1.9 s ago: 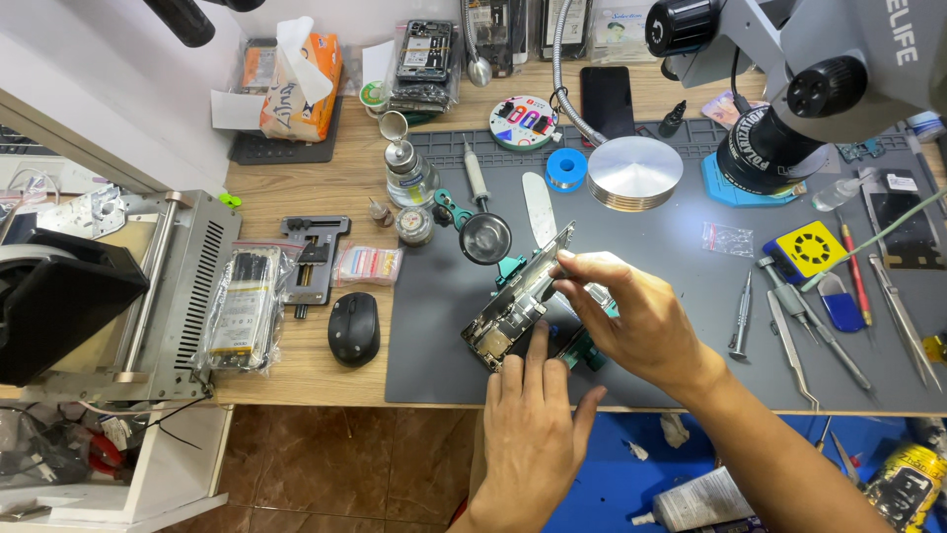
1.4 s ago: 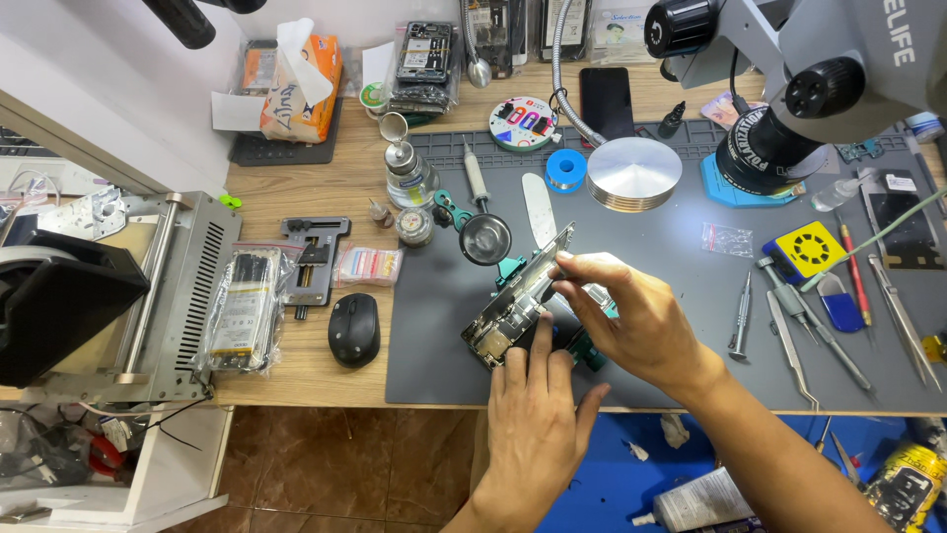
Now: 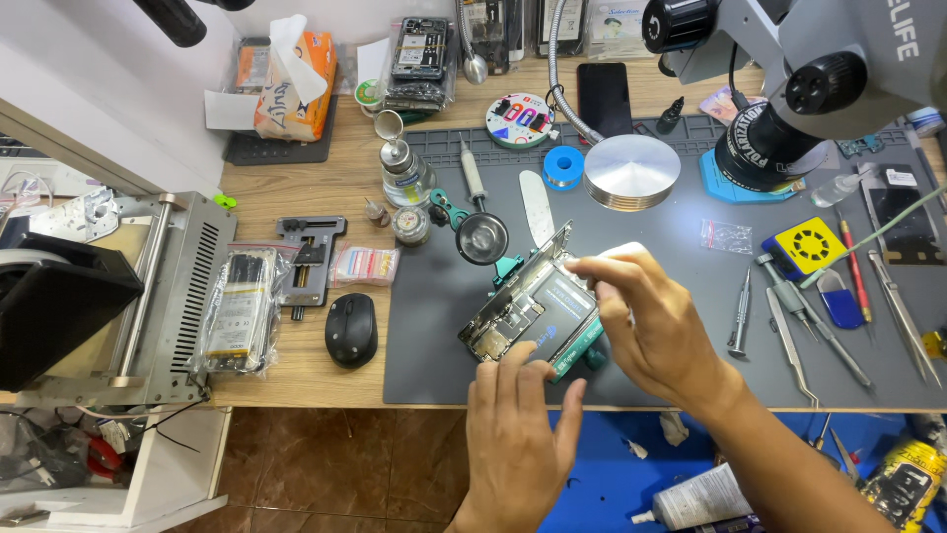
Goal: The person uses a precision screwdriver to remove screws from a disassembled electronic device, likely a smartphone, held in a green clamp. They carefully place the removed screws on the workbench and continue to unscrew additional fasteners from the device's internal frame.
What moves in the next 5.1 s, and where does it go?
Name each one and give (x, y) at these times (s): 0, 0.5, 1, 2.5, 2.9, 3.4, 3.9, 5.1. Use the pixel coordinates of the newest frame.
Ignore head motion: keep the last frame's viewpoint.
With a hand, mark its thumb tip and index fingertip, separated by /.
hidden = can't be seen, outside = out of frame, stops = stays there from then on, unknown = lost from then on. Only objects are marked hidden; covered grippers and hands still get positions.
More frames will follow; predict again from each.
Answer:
grey precision screwdriver: (571, 269) (555, 308) (632, 298) (746, 319) (767, 323) (697, 340) (690, 341) (820, 311)
left hand: (581, 382)/(549, 377) (532, 391)/(504, 388) (548, 417)/(527, 406) (632, 398)/(632, 385) (630, 406)/(632, 390) (632, 407)/(634, 393) (633, 422)/(636, 411) (544, 408)/(450, 347)
right hand: (606, 286)/(577, 264) (543, 310)/(563, 312) (605, 298)/(606, 310) (755, 328)/(726, 311) (774, 331)/(743, 311) (695, 339)/(689, 329) (700, 346)/(680, 337) (795, 302)/(788, 286)

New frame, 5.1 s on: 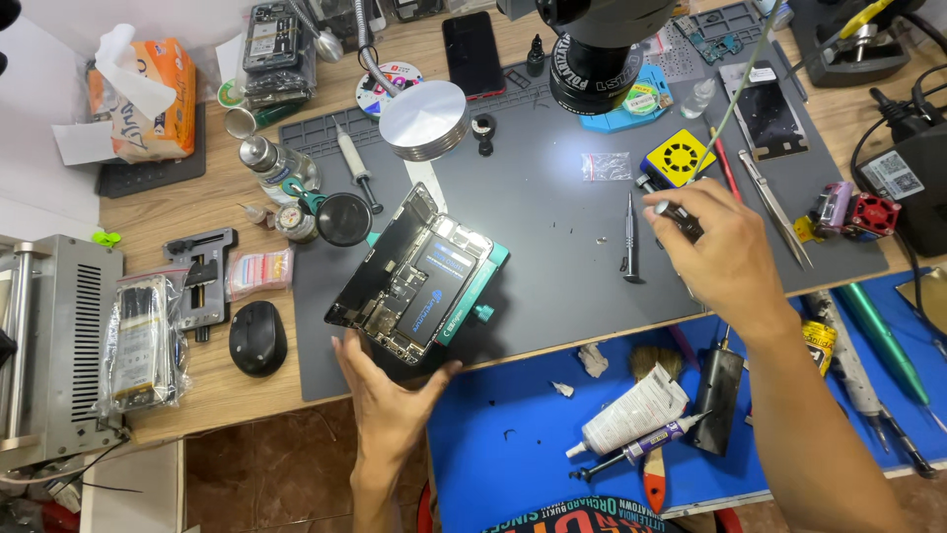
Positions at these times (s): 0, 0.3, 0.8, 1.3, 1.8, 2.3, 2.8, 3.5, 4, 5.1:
opened smartphone in green clamp: (419, 281) (418, 281) (402, 278) (390, 269) stops
grey precision screwdriver: (678, 218) (704, 195) (675, 223) (662, 244) (651, 234) (649, 238) (659, 237) (674, 241) (591, 238) (435, 217)
left hand: (455, 369)/(355, 331) (451, 367)/(356, 327) (424, 360)/(342, 310) (399, 358)/(327, 306) (454, 391)/(453, 380) (545, 257)/(545, 250) (548, 228)/(542, 232) (562, 246)/(556, 251) (528, 304)/(529, 299) (524, 312)/(508, 304)
right hand: (655, 215)/(648, 200) (687, 190)/(672, 192) (665, 219)/(659, 220) (656, 239)/(649, 237) (654, 232)/(645, 227) (636, 233)/(632, 233) (653, 236)/(651, 233) (668, 242)/(663, 233) (589, 234)/(587, 231) (440, 217)/(467, 189)

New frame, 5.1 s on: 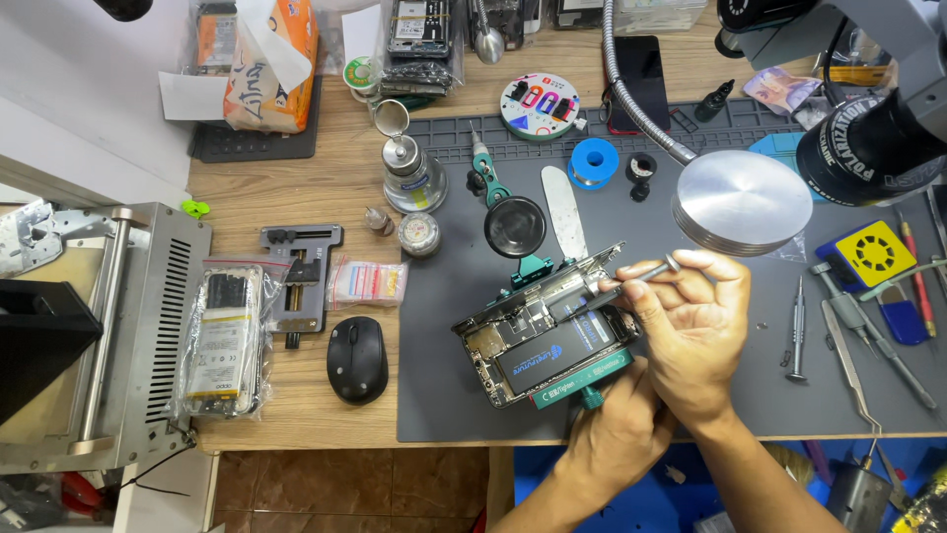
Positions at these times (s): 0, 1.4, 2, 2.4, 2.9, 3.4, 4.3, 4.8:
grey precision screwdriver: (626, 286) (795, 331) (925, 341) (803, 337) (764, 323) (811, 320) (853, 438) (838, 453)
tiny metal bracket: (774, 330) (774, 330) (774, 330) (776, 330) hidden hidden (785, 404) (774, 411)
left hand: (682, 401)/(658, 385) (697, 369)/(694, 356) (702, 340)/(705, 333) (693, 344)/(703, 328) (710, 353)/(716, 338) (705, 355)/(719, 337) (783, 426)/(807, 425) (774, 434)/(759, 395)
right hand: (633, 287)/(681, 265) (825, 326)/(873, 324) (927, 337)/outside (797, 335)/(789, 332) (764, 331)/(782, 323) (785, 316)/(797, 321) (788, 419)/(800, 406) (785, 425)/(793, 415)

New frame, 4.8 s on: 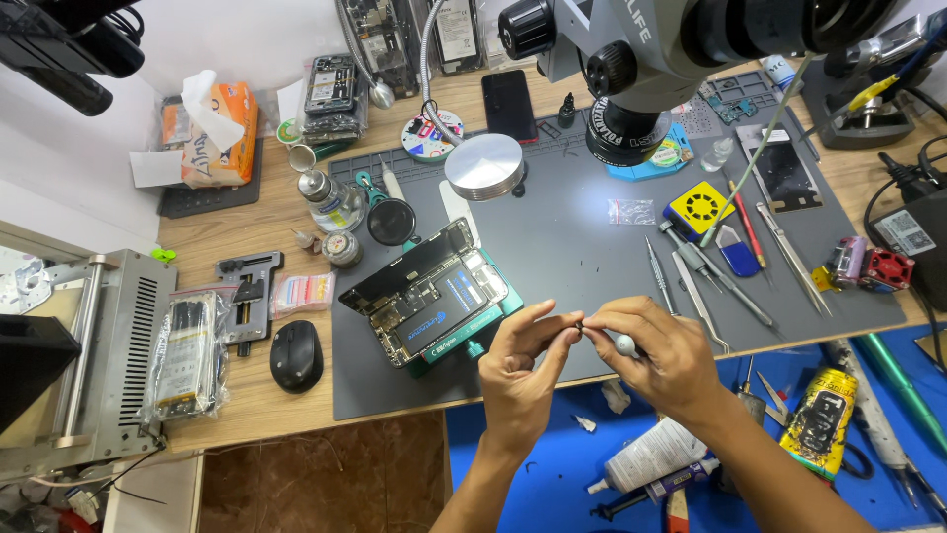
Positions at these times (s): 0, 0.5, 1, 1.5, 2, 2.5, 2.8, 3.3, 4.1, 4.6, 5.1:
grey precision screwdriver: (626, 345) (588, 365) (468, 289) (471, 266) (474, 281) (448, 296) (446, 301) (471, 290) (693, 279) (723, 282) (681, 292)
tiny metal bracket: (580, 323) (536, 344) (430, 302) hidden hidden hidden hidden hidden hidden hidden hidden
left hand: (575, 337)/(554, 307) (535, 348)/(543, 354) (390, 335)/(394, 318) (389, 327)/(391, 312) (418, 313)/(422, 311) (391, 319)/(395, 304) (383, 325)/(387, 312) (405, 327)/(408, 304) (569, 327)/(570, 317) (595, 299)/(592, 300) (580, 314)/(573, 300)
right hand: (590, 332)/(591, 322) (554, 351)/(543, 343) (438, 301)/(440, 294) (438, 276)/(448, 292) (443, 301)/(446, 305) (446, 286)/(434, 287) (445, 286)/(437, 290) (477, 278)/(447, 277) (673, 282)/(666, 266) (718, 292)/(783, 260) (678, 305)/(747, 281)

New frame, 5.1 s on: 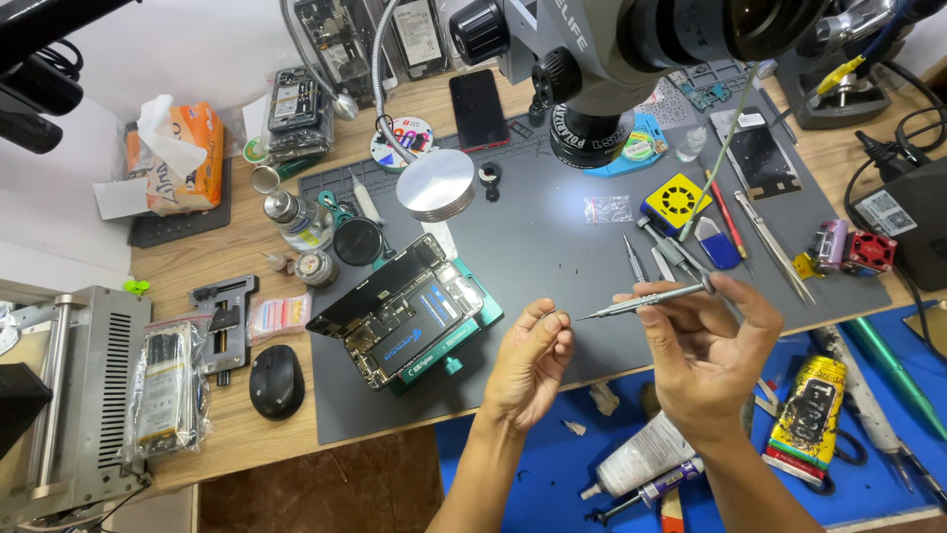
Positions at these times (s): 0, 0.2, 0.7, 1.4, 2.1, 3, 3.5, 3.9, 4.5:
grey precision screwdriver: (648, 299) (637, 301) (624, 302) (623, 302) (634, 281) (477, 268) (394, 272) (401, 274) (442, 269)
left hand: (557, 321)/(550, 306) (555, 320)/(549, 306) (552, 322)/(547, 308) (551, 319)/(540, 309) (554, 375)/(559, 378) (438, 367)/(400, 312) (435, 368)/(401, 312) (422, 350)/(387, 323) (399, 299)/(396, 324)
right hand: (647, 311)/(712, 285) (630, 315)/(693, 293) (619, 317)/(678, 292) (615, 317)/(678, 289) (633, 289)/(701, 263) (483, 291)/(511, 250) (412, 294)/(412, 254) (418, 292)/(422, 248) (453, 291)/(464, 250)

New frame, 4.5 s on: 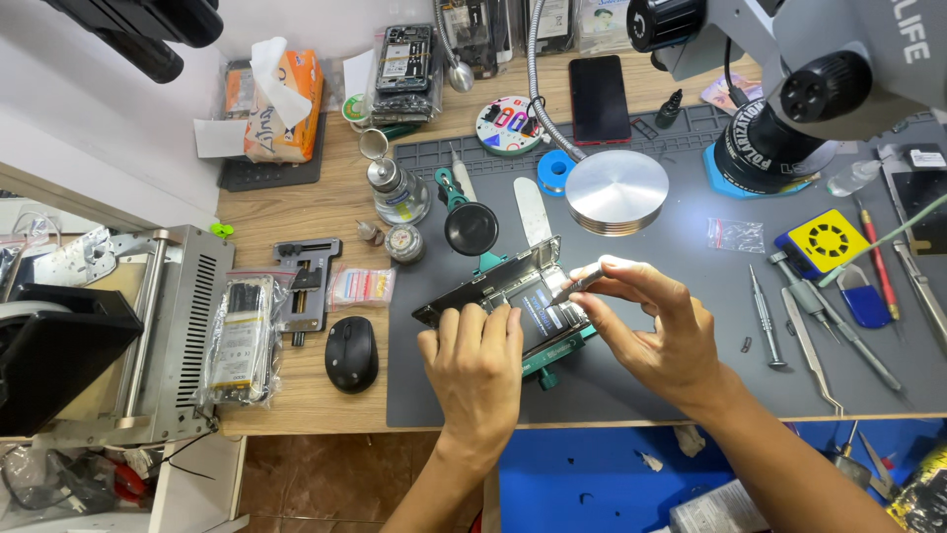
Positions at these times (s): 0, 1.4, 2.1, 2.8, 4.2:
grey precision screwdriver: (577, 284) (574, 286) (566, 287) (544, 285) (539, 277)
left hand: (510, 304)/(504, 330) (508, 338)/(508, 319) (514, 339)/(508, 313) (523, 351)/(507, 312) (513, 355)/(498, 326)
right hand: (580, 308)/(614, 269) (579, 309)/(613, 270) (570, 308)/(603, 269) (551, 304)/(576, 264) (547, 296)/(570, 250)

